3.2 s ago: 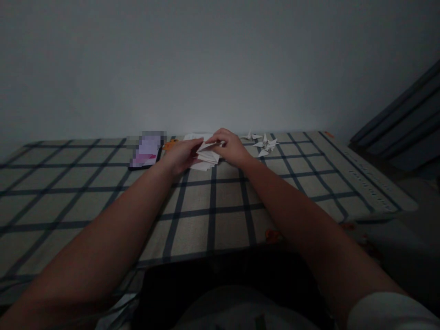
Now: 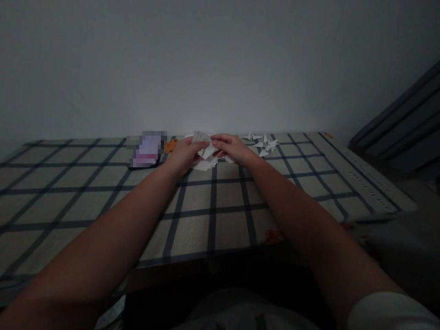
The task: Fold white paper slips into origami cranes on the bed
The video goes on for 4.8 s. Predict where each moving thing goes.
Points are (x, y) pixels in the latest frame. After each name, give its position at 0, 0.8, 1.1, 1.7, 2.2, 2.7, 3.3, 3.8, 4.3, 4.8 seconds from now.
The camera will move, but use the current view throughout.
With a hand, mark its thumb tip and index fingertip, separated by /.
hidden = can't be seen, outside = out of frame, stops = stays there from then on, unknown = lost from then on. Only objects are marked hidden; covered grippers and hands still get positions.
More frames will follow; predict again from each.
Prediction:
left hand: (211, 144)/(209, 143) (213, 144)/(207, 138) (213, 148)/(208, 134) (209, 147)/(204, 134) (209, 147)/(205, 135) (210, 148)/(205, 134) (210, 151)/(208, 135) (210, 152)/(207, 137) (214, 144)/(210, 145) (209, 140)/(207, 144)
right hand: (210, 143)/(207, 141) (210, 144)/(212, 143) (210, 144)/(214, 143) (211, 138)/(211, 141) (210, 145)/(208, 142) (210, 146)/(208, 143) (211, 149)/(210, 145) (209, 146)/(209, 145) (211, 144)/(214, 146) (210, 143)/(213, 146)

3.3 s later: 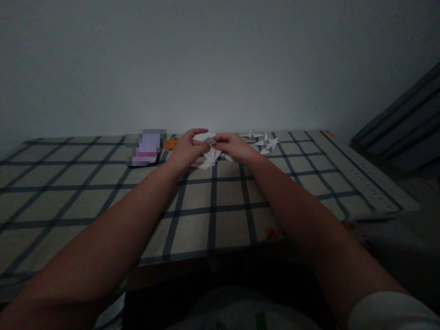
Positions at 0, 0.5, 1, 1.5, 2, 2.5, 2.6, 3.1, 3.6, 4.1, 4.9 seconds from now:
left hand: (211, 149)/(209, 133) (211, 150)/(207, 135) (214, 142)/(210, 143) (209, 138)/(207, 142) (210, 139)/(208, 145) (211, 140)/(205, 148) (211, 138)/(206, 144) (209, 136)/(206, 142) (210, 136)/(208, 140) (210, 137)/(206, 144) (212, 138)/(209, 140)

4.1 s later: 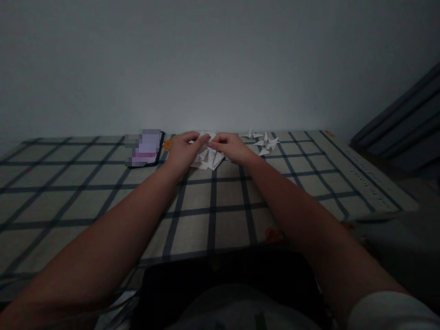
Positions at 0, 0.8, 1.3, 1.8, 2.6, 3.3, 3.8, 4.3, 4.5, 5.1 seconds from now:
partly folded white origami paper: (212, 151) (212, 151) (212, 152) (211, 152) (209, 149) (209, 141) stops
left hand: (210, 137)/(206, 145) (212, 138)/(209, 140) (212, 136)/(209, 142) (210, 136)/(206, 141) (203, 128)/(204, 131) (209, 143)/(208, 136) (211, 139)/(208, 138) (212, 139)/(209, 140) (212, 142)/(209, 141) (209, 139)/(202, 131)
right hand: (206, 144)/(214, 148) (208, 145)/(210, 150) (207, 144)/(211, 149) (207, 145)/(209, 150) (207, 143)/(209, 147) (211, 136)/(209, 136) (210, 139)/(209, 140) (210, 140)/(212, 140) stops

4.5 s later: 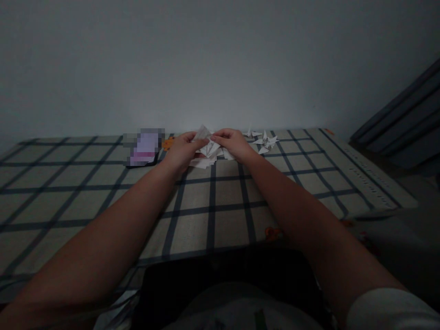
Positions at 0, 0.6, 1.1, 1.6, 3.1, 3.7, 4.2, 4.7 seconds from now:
partly folded white origami paper: (207, 142) (205, 142) (205, 141) (205, 141) (206, 146) (209, 151) (208, 147) (207, 142)
left hand: (210, 141)/(207, 139) (207, 137)/(201, 129) (207, 137)/(198, 127) (206, 136)/(196, 125) (212, 148)/(210, 139) (215, 156)/(215, 151) (212, 150)/(212, 143) (210, 142)/(205, 137)
right hand: (209, 138)/(211, 139) (207, 138)/(211, 141) (205, 141)/(209, 146) (204, 141)/(210, 150) (206, 140)/(208, 141) (205, 140)/(211, 140) (210, 129)/(213, 137) (209, 138)/(210, 139)

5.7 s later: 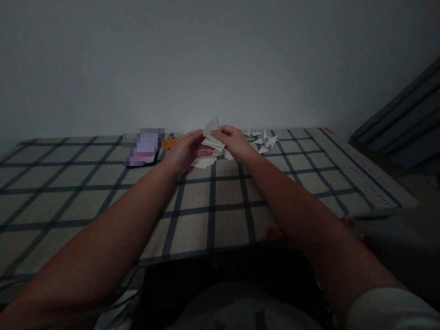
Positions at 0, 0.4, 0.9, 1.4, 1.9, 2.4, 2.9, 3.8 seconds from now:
left hand: (206, 131)/(210, 135) (211, 141)/(209, 140) (210, 134)/(210, 136) (210, 135)/(206, 138) (209, 136)/(209, 139) (209, 137)/(207, 138) (207, 132)/(207, 134) (209, 135)/(206, 139)
right hand: (208, 131)/(215, 137) (206, 130)/(215, 136) (207, 131)/(213, 136) (207, 132)/(210, 135) (210, 130)/(214, 135) (208, 135)/(212, 136) (206, 142)/(210, 130) (207, 138)/(208, 130)

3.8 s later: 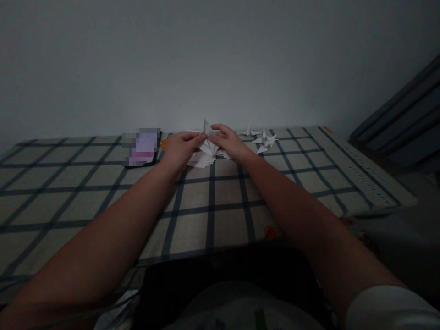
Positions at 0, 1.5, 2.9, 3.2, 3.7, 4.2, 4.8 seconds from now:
partly folded white origami paper: (209, 139) (213, 146) (212, 146) (210, 146) (210, 147) (213, 149) (214, 150)
left hand: (208, 135)/(205, 138) (214, 140)/(210, 142) (210, 140)/(210, 146) (210, 138)/(209, 144) (211, 140)/(209, 145) (212, 143)/(210, 149) (213, 145)/(211, 150)
right hand: (206, 137)/(208, 130) (208, 135)/(214, 140) (209, 133)/(211, 137) (207, 133)/(211, 139) (209, 133)/(213, 139) (211, 132)/(214, 138) (212, 129)/(213, 136)

